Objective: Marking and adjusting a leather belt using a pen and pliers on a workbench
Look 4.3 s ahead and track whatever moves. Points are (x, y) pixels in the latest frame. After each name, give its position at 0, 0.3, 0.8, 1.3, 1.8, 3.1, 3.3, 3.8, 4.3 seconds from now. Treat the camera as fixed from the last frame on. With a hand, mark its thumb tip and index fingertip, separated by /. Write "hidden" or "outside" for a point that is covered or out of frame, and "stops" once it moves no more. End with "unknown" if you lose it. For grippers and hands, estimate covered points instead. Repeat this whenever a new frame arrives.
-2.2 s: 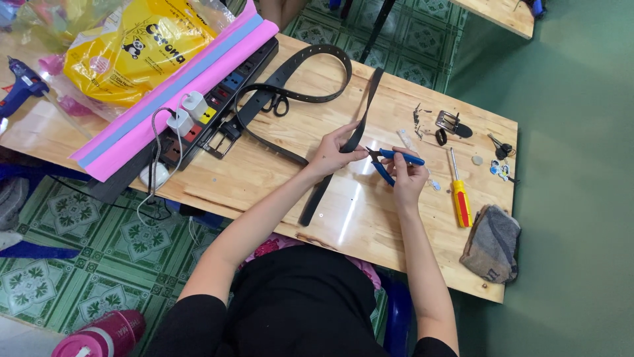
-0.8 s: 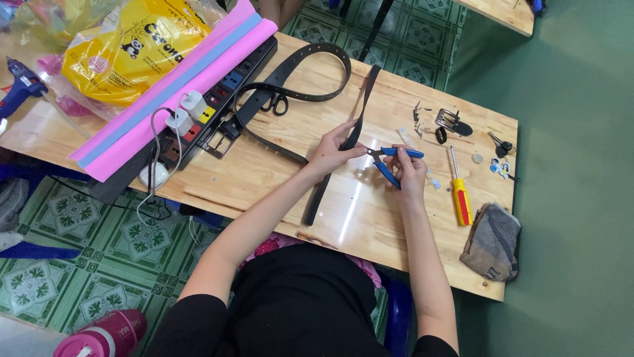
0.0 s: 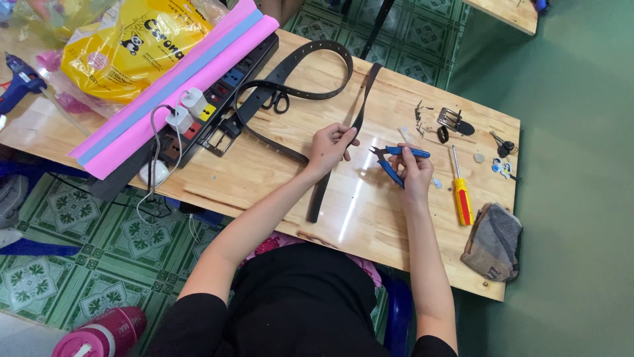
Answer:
short black leather strap: (347, 141) (347, 140) (350, 142) (357, 143) (361, 144) (354, 141) (361, 143) stops
blue-handled cutting pliers: (394, 159) (395, 159) (396, 159) (392, 159) (397, 153) (405, 153) (402, 153) (385, 163) (381, 161)
left hand: (354, 129)/(355, 133) (354, 131)/(353, 126) (357, 139)/(355, 141) (359, 133)/(363, 140) (363, 133)/(367, 140) (357, 128)/(361, 135) (363, 131)/(369, 136) (366, 135)/(368, 143) (364, 140)/(366, 144)
right hand: (406, 147)/(400, 145) (407, 147)/(401, 145) (408, 147)/(404, 144) (401, 151)/(397, 144) (415, 150)/(407, 143) (416, 174)/(407, 135) (400, 156)/(402, 139) (374, 162)/(385, 146) (374, 157)/(383, 143)

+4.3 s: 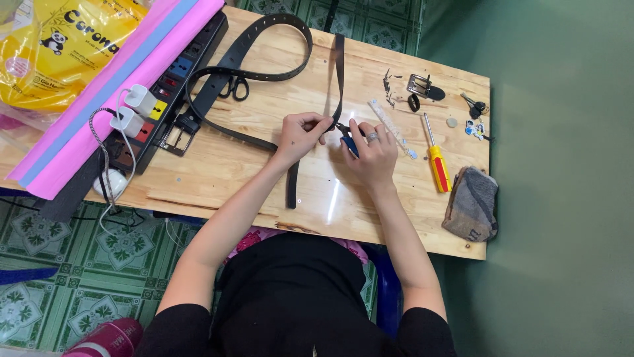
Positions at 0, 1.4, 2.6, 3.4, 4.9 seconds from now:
blue-handled cutting pliers: (350, 140) (337, 140) (351, 140) stops
right hand: (343, 136)/(350, 121) (329, 138)/(340, 125) (339, 135)/(350, 120) (339, 140)/(346, 125) (347, 139)/(341, 132)

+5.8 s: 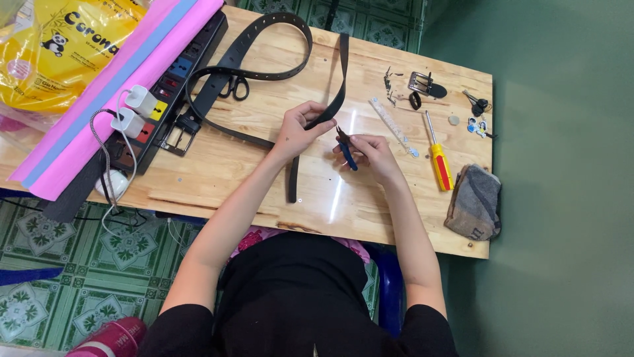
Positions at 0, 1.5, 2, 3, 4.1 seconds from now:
short black leather strap: (324, 118) (330, 121) (335, 124) stops
left hand: (335, 123)/(332, 108) (334, 122)/(336, 113) (335, 130)/(335, 125) (333, 132)/(335, 128) (333, 133)/(331, 132)

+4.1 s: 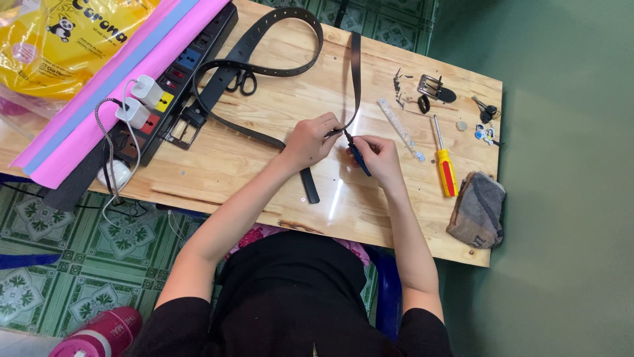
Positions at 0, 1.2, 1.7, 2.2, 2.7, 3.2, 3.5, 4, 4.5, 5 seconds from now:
short black leather strap: (343, 127) (343, 122) (340, 120) (339, 119) (349, 123) (350, 124) (351, 124) (348, 124) (345, 118) (332, 117)
blue-handled cutting pliers: (356, 152) (358, 147) (362, 142) (361, 145) (359, 147) (358, 149) (358, 151) (355, 153) (354, 142) (368, 135)
left hand: (341, 134)/(339, 132) (342, 127)/(341, 122) (341, 122)/(346, 115) (341, 119)/(345, 114) (346, 127)/(350, 124) (345, 126)/(349, 125) (342, 127)/(351, 125) (338, 129)/(348, 127) (343, 122)/(349, 115) (338, 116)/(339, 110)
right hand: (355, 138)/(350, 139) (358, 137)/(351, 135) (362, 135)/(357, 128) (363, 135)/(356, 129) (359, 139)/(354, 133) (358, 140)/(352, 133) (357, 139)/(352, 135) (354, 137)/(348, 138) (357, 134)/(350, 130) (366, 134)/(362, 125)

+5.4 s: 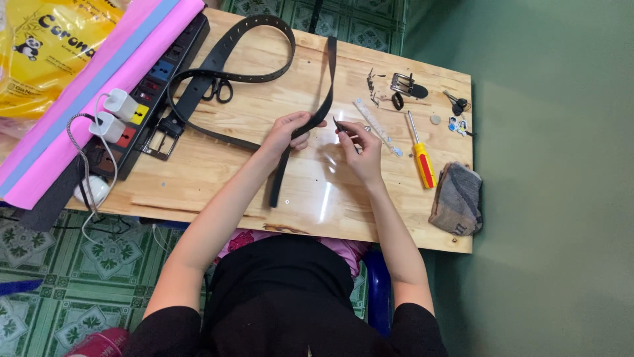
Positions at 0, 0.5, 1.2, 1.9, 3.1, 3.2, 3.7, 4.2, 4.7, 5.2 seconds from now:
short black leather strap: (309, 123) (313, 124) (315, 124) (322, 127) stops
left hand: (309, 114)/(319, 112) (323, 126)/(321, 114) (321, 125)/(319, 113) (323, 131)/(323, 123) (323, 129)/(324, 120) (323, 130)/(325, 122) (323, 130)/(324, 120) (324, 134)/(326, 127) (326, 132)/(326, 123) (324, 130)/(323, 120)

